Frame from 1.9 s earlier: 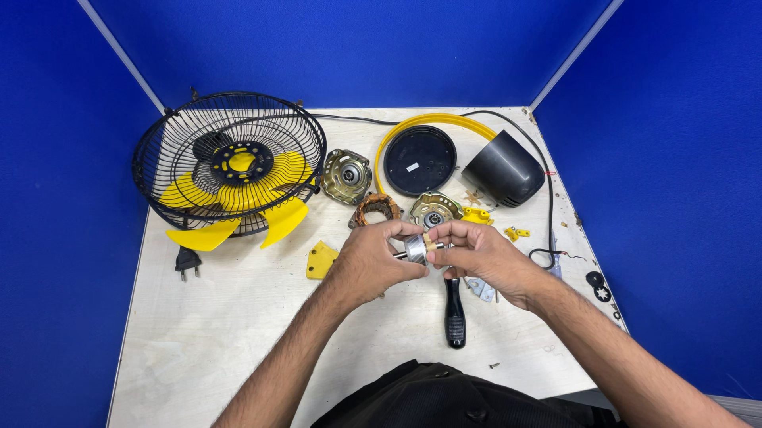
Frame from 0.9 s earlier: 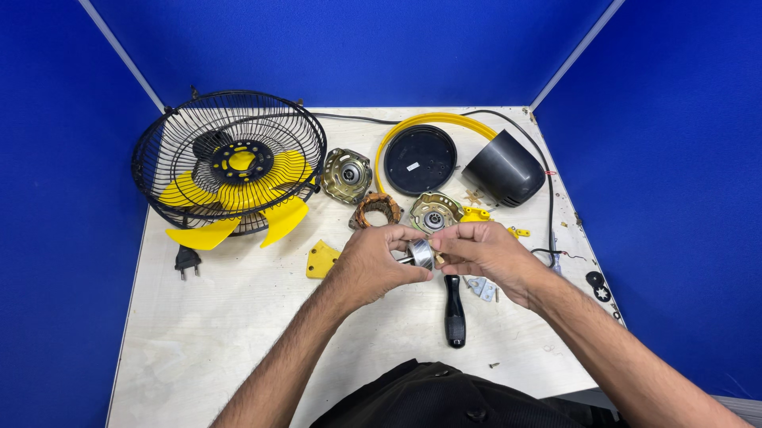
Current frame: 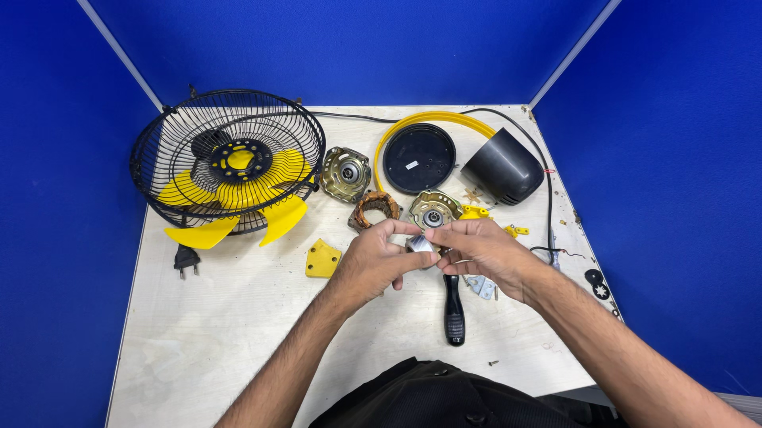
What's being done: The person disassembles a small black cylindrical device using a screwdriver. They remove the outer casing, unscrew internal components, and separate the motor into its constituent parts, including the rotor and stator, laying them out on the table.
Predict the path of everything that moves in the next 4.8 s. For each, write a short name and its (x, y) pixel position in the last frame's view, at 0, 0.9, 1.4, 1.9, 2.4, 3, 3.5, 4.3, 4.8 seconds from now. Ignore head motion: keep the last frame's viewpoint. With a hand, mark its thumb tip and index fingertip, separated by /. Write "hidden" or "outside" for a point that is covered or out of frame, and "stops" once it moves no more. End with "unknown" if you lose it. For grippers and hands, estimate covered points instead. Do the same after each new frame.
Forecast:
left hand: (435, 260)/(414, 234) (433, 264)/(418, 240) (430, 261)/(414, 236) (433, 261)/(418, 242) (431, 269)/(417, 243) (427, 272)/(416, 240) (424, 263)/(411, 245) (424, 273)/(408, 228) (420, 269)/(405, 220)
right hand: (431, 236)/(431, 250) (437, 243)/(428, 238) (437, 252)/(426, 240) (437, 255)/(429, 245) (437, 253)/(430, 250) (434, 251)/(428, 253) (433, 238)/(429, 252) stops

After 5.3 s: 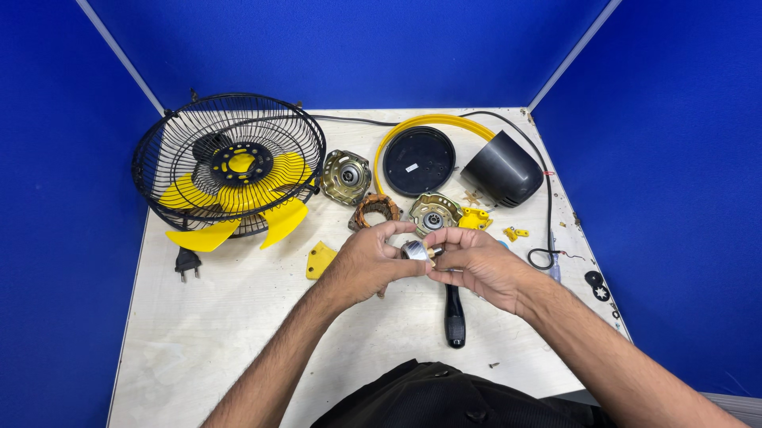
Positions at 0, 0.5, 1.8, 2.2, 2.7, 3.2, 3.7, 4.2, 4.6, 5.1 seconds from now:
silver motor rotor with shaft: (414, 251) (412, 251) (413, 252) (410, 249) (410, 252) (411, 253) (412, 256) (409, 247) (428, 222) (433, 237)
small beige plastic impeller: (431, 252) hidden hidden (426, 247) hidden hidden hidden (422, 243) (412, 212) (417, 229)
left hand: (426, 271)/(413, 227) (424, 270)/(411, 226) (423, 274)/(414, 235) (425, 268)/(412, 234) (422, 271)/(411, 236) (421, 272)/(409, 235) (423, 276)/(411, 235) (422, 260)/(411, 241) (419, 219)/(407, 220) (419, 249)/(419, 220)
right hand: (435, 262)/(425, 246) (429, 243)/(425, 252) (424, 243)/(424, 256) (431, 248)/(425, 244) (430, 257)/(425, 249) (426, 245)/(424, 257) (435, 245)/(422, 247) (429, 240)/(419, 236) (415, 241)/(412, 241) (442, 252)/(455, 263)

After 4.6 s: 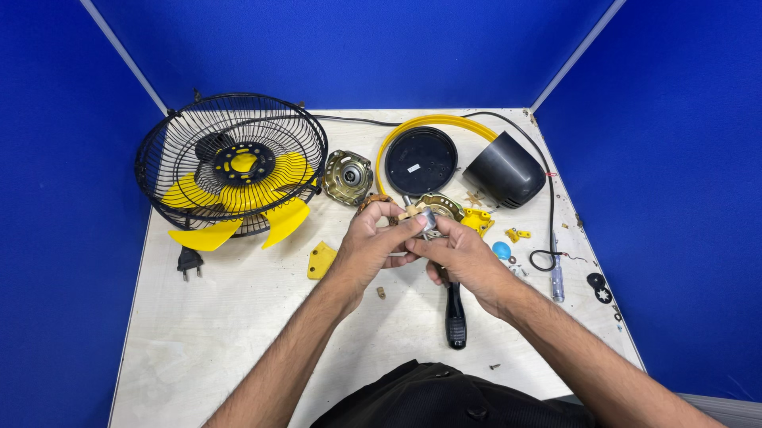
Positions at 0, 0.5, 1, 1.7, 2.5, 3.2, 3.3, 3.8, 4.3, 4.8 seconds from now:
silver motor rotor with shaft: (427, 222) (433, 238) (424, 250) (427, 266) (421, 263) (423, 252) (426, 252) (423, 258) (420, 260) (415, 259)
small beige plastic impeller: (412, 213) (417, 229) (407, 253) (415, 257) (412, 248) (410, 240) (412, 239) (413, 237) (412, 243) (400, 248)
left hand: (419, 219)/(407, 220) (419, 250)/(418, 220) (413, 237)/(413, 237) (413, 272)/(408, 261) (415, 261)/(411, 256) (410, 247)/(412, 240) (414, 245)/(415, 238) (416, 250)/(412, 247) (415, 253)/(409, 251) (413, 258)/(398, 266)
right hand: (415, 242)/(412, 241) (441, 252)/(455, 264) (418, 269)/(459, 276) (424, 289)/(426, 287) (418, 288)/(419, 276) (417, 280)/(425, 252) (416, 276)/(424, 247) (427, 249)/(416, 264) (421, 263)/(414, 272) (405, 282)/(409, 246)

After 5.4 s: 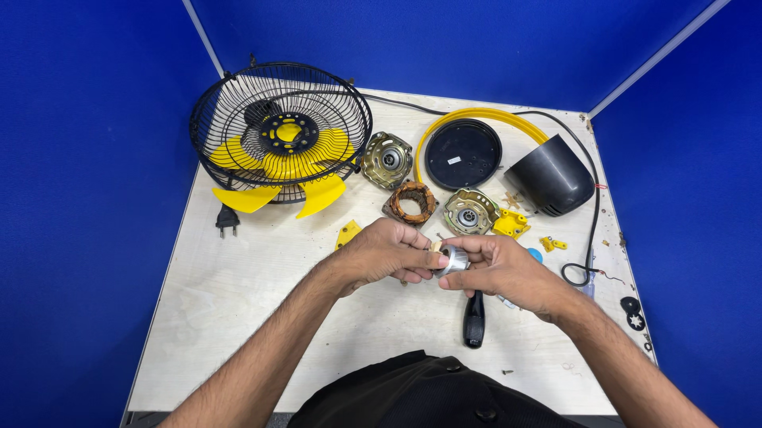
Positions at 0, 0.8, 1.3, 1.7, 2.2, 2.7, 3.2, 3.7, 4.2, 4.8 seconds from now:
silver motor rotor with shaft: (452, 260) (446, 262) (444, 254) (445, 260) (454, 241) (463, 234) (465, 241) (469, 254) (460, 248) (457, 217)
small beige plastic impeller: (437, 247) (428, 255) (428, 240) (430, 243) (434, 229) (451, 219) (453, 220) (454, 232) (450, 225) (454, 199)
left hand: (445, 260)/(434, 263) (434, 274)/(425, 261) (438, 253)/(426, 256) (434, 256)/(426, 254) (446, 245)/(437, 237) (454, 230)/(440, 215) (451, 231)/(445, 213) (460, 243)/(456, 225) (457, 240)/(453, 221) (453, 212)/(430, 189)
right hand: (444, 283)/(441, 250) (437, 283)/(436, 251) (433, 276)/(435, 239) (441, 262)/(436, 270) (437, 259)/(448, 230) (450, 246)/(447, 227) (468, 213)/(451, 236) (466, 226)/(452, 253) (460, 229)/(444, 238) (450, 225)/(455, 204)

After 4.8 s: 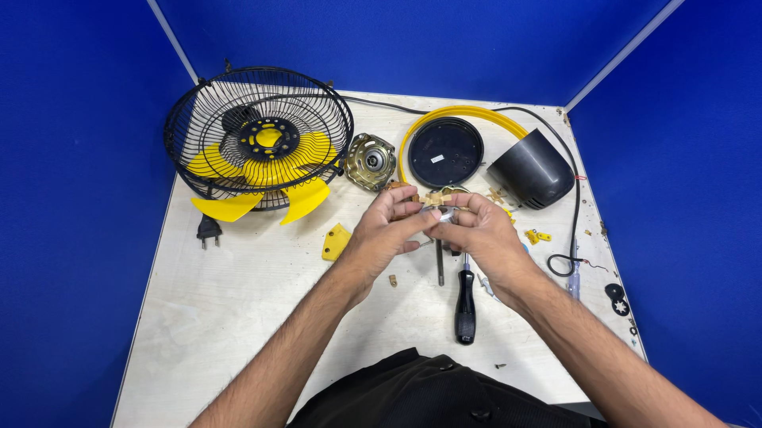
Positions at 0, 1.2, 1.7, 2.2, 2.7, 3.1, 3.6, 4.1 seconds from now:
silver motor rotor with shaft: (439, 218) (422, 218) (421, 222) (420, 224) (416, 226) stops
small beige plastic impeller: (436, 200) (445, 210) (444, 219) (445, 218) (441, 216) (443, 218) (443, 221) (443, 226)
left hand: (434, 213)/(412, 191) (434, 243)/(425, 197) (433, 249)/(427, 206) (434, 246)/(426, 208) (431, 249)/(420, 210) (432, 244)/(423, 212) (432, 246)/(423, 214) (433, 251)/(421, 217)
right hand: (433, 226)/(437, 205) (448, 218)/(438, 207) (451, 221)/(440, 209) (441, 232)/(435, 220) (442, 225)/(435, 221) (451, 211)/(436, 208) (445, 231)/(432, 210) (442, 237)/(433, 223)

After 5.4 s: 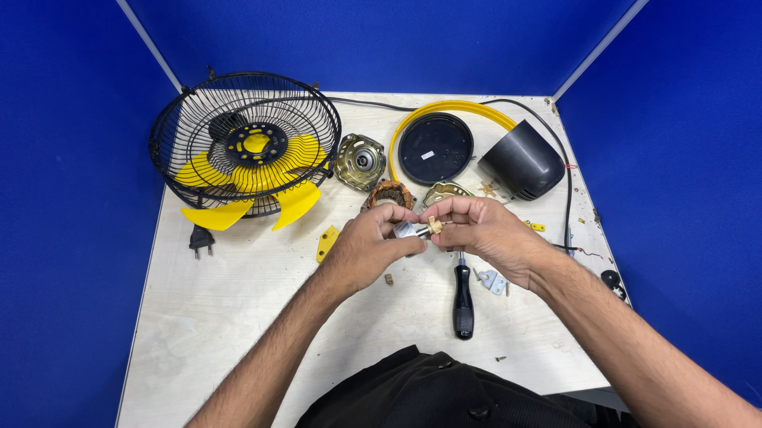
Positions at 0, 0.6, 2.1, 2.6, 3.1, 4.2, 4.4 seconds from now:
right hand: (433, 239)/(425, 223) (437, 238)/(426, 222) (433, 231)/(423, 217) (431, 234)/(422, 225) (434, 231)/(428, 229) (432, 228)/(431, 238) (432, 236)/(425, 227)

